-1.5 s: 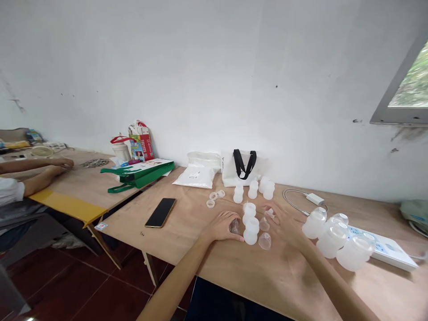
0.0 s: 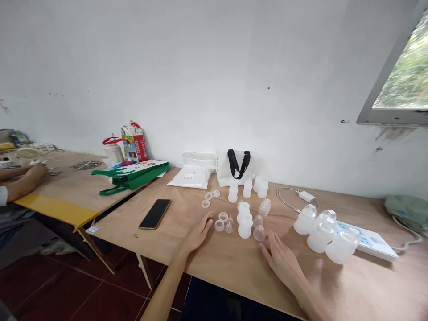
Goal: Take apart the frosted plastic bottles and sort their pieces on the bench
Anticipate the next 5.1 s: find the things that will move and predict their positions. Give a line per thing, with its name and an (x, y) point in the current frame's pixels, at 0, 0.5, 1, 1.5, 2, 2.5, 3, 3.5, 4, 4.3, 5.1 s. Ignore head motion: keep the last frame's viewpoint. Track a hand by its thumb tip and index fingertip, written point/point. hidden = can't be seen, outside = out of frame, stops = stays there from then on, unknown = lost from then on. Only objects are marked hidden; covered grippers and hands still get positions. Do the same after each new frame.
frosted screw ring: (219, 226) (219, 226) (219, 225) (223, 231) (223, 234) (229, 241) (226, 243) (237, 246) (236, 245) (246, 253) (255, 247)
clear silicone nipple: (229, 228) (229, 228) (229, 228) (229, 230) (228, 232) (241, 246) (244, 254) (244, 261) (248, 257) (250, 253) (257, 248)
left hand: (211, 223)/(213, 214) (214, 227)/(217, 221) (218, 225)/(222, 220) (228, 234)/(231, 225) (230, 236)/(232, 233) (244, 250)/(241, 244) (237, 254)/(239, 233) (239, 259)/(240, 247) (240, 256)/(241, 243) (250, 268)/(254, 253) (257, 259)/(259, 240)
right hand: (261, 243)/(263, 246) (251, 251)/(258, 263) (251, 251)/(255, 261) (251, 251)/(255, 261) (249, 251)/(254, 261) (246, 262)/(238, 258) (250, 254)/(240, 256) (249, 258)/(245, 260) (252, 255)/(249, 256) (252, 254)/(250, 251) (257, 247)/(254, 244)

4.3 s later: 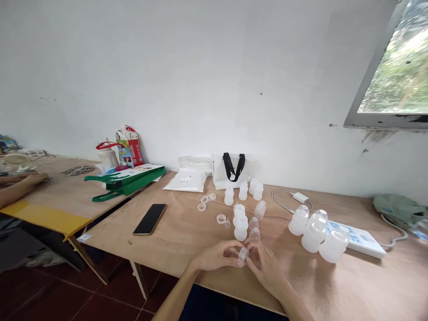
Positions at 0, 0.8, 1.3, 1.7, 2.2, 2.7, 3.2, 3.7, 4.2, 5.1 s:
frosted screw ring: (241, 255) (251, 249) (251, 254) (251, 253) (248, 249) (246, 254) (250, 255) (252, 255) (246, 251) (246, 248)
left hand: (246, 269)/(250, 255) (253, 260)/(255, 241) (254, 258)/(258, 246) (250, 256)/(259, 252) (248, 249)/(252, 236) (248, 248)/(253, 249) (248, 256)/(256, 256) (246, 260)/(252, 262) (245, 251)/(252, 255) (244, 249)/(243, 254)
right hand: (248, 256)/(246, 253) (253, 248)/(250, 246) (250, 250)/(250, 255) (249, 251)/(248, 255) (250, 249)/(244, 244) (247, 250)/(243, 251) (250, 255)/(249, 255) (251, 257)/(249, 254) (247, 249)/(247, 252) (251, 249)/(242, 244)

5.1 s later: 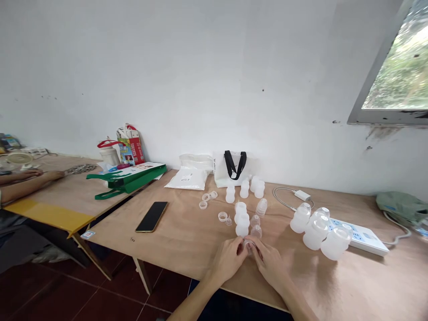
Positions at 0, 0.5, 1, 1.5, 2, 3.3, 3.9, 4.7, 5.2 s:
frosted bottle body: (242, 226) (242, 226) (242, 226) (242, 226) (243, 227) (237, 242) (232, 237) (235, 241) (232, 242)
frosted screw ring: (247, 245) (249, 244) (249, 244) (250, 239) (256, 233) (251, 240) (249, 237) (250, 240) (247, 241)
clear silicone nipple: (247, 247) (249, 247) (249, 246) (250, 238) (257, 231) (255, 241) hidden hidden hidden
left hand: (245, 246)/(245, 251) (247, 249)/(245, 253) (245, 249)/(245, 251) (243, 241)/(244, 234) (240, 238)/(233, 217) (245, 256)/(244, 230) (239, 251)/(239, 225) (240, 257)/(237, 237) (240, 258)/(233, 242)
right hand: (253, 246)/(244, 241) (251, 247)/(246, 243) (253, 248)/(246, 245) (251, 246)/(247, 233) (258, 238)/(252, 224) (248, 247)/(246, 234) (250, 236)/(246, 238) (250, 236)/(256, 253) (248, 240)/(250, 251)

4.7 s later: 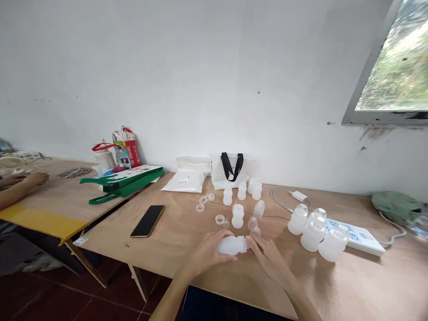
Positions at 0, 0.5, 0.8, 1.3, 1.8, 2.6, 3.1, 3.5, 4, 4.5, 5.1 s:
frosted bottle body: (231, 245) (229, 246) (232, 249) (230, 247) (230, 245) (240, 244) (240, 242) (236, 242) (235, 240) (234, 235) (230, 238)
clear dome cap: (255, 233) (255, 233) (255, 233) (255, 233) (255, 233) hidden hidden hidden (255, 236) (258, 241) (255, 236)
frosted screw ring: (247, 243) (244, 244) (247, 247) (244, 244) (245, 243) (251, 238) (249, 236) (246, 236) (236, 230) (245, 229) (245, 236)
clear silicone nipple: hidden hidden hidden hidden hidden hidden (254, 233) (250, 234) (237, 225) (251, 226) (252, 235)
left hand: (238, 262)/(234, 240) (237, 262)/(230, 245) (240, 267)/(234, 247) (240, 263)/(237, 240) (240, 260)/(237, 243) (249, 252)/(245, 231) (248, 250)/(244, 230) (247, 250)/(241, 235) (243, 252)/(239, 231) (237, 240)/(236, 228) (239, 247)/(233, 232)
right hand: (247, 239)/(253, 256) (245, 243)/(247, 255) (246, 238)/(253, 258) (245, 238)/(252, 257) (244, 237)/(246, 248) (250, 234)/(245, 233) (248, 233)/(244, 231) (243, 236)/(239, 232) (253, 234)/(247, 227) (257, 239)/(253, 236) (255, 239)/(249, 228)

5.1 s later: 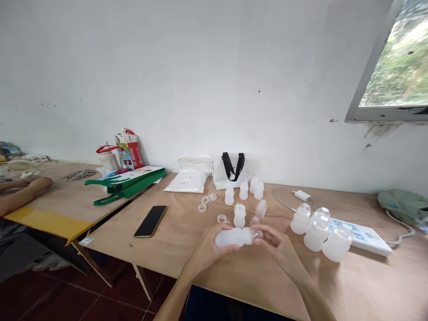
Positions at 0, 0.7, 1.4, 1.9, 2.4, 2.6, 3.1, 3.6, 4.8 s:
frosted bottle body: (231, 238) (243, 253) (254, 252) (294, 233) stops
clear dome cap: (256, 236) (258, 252) (261, 232) (305, 218) (304, 213) (303, 214) (303, 219) stops
frosted screw ring: (247, 236) (255, 252) (260, 238) hidden hidden hidden hidden hidden hidden
left hand: (240, 247)/(234, 232) (253, 265)/(246, 245) (251, 266)/(253, 249) (249, 260)/(253, 248) (247, 259)/(251, 247) (245, 259)/(250, 247) (240, 254)/(244, 242) (241, 253)/(244, 240) (232, 236)/(233, 226)
right hand: (256, 239)/(250, 228) (255, 231)/(266, 261) (255, 238)/(262, 240) (297, 223)/(303, 216) (301, 220)/(310, 209) (275, 227)/(273, 229) (244, 252)/(238, 246) (244, 252)/(236, 244) (245, 252)/(238, 247)

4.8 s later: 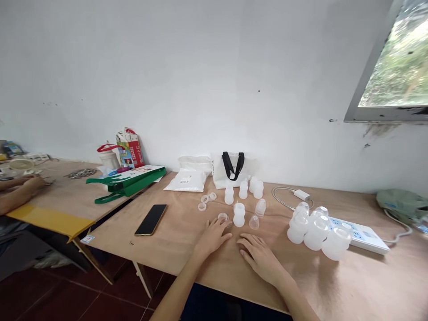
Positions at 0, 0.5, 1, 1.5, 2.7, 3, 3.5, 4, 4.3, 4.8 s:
frosted screw ring: (223, 217) (232, 235) (232, 239) (230, 241) (240, 242) (240, 239) (244, 240) (241, 246) (243, 250) (244, 249)
clear silicone nipple: (228, 224) (237, 246) (234, 253) (239, 251) (244, 242) (242, 239) (245, 240) (243, 246) stops
left hand: (231, 234)/(233, 225) (236, 251)/(237, 255) (237, 256)/(233, 247) (234, 257)/(236, 245) (246, 254)/(245, 238) (246, 249)/(245, 233) (247, 248)/(247, 235) (251, 258)/(249, 236) (254, 263)/(254, 240) (255, 260)/(254, 237)
right hand: (244, 250)/(237, 245) (243, 253)/(233, 243) (240, 251)/(234, 252) (243, 252)/(241, 254) (242, 240)/(242, 237) (247, 237)/(241, 232) (247, 237)/(244, 239) (246, 242)/(242, 237) (247, 249)/(239, 240) (247, 249)/(242, 239)

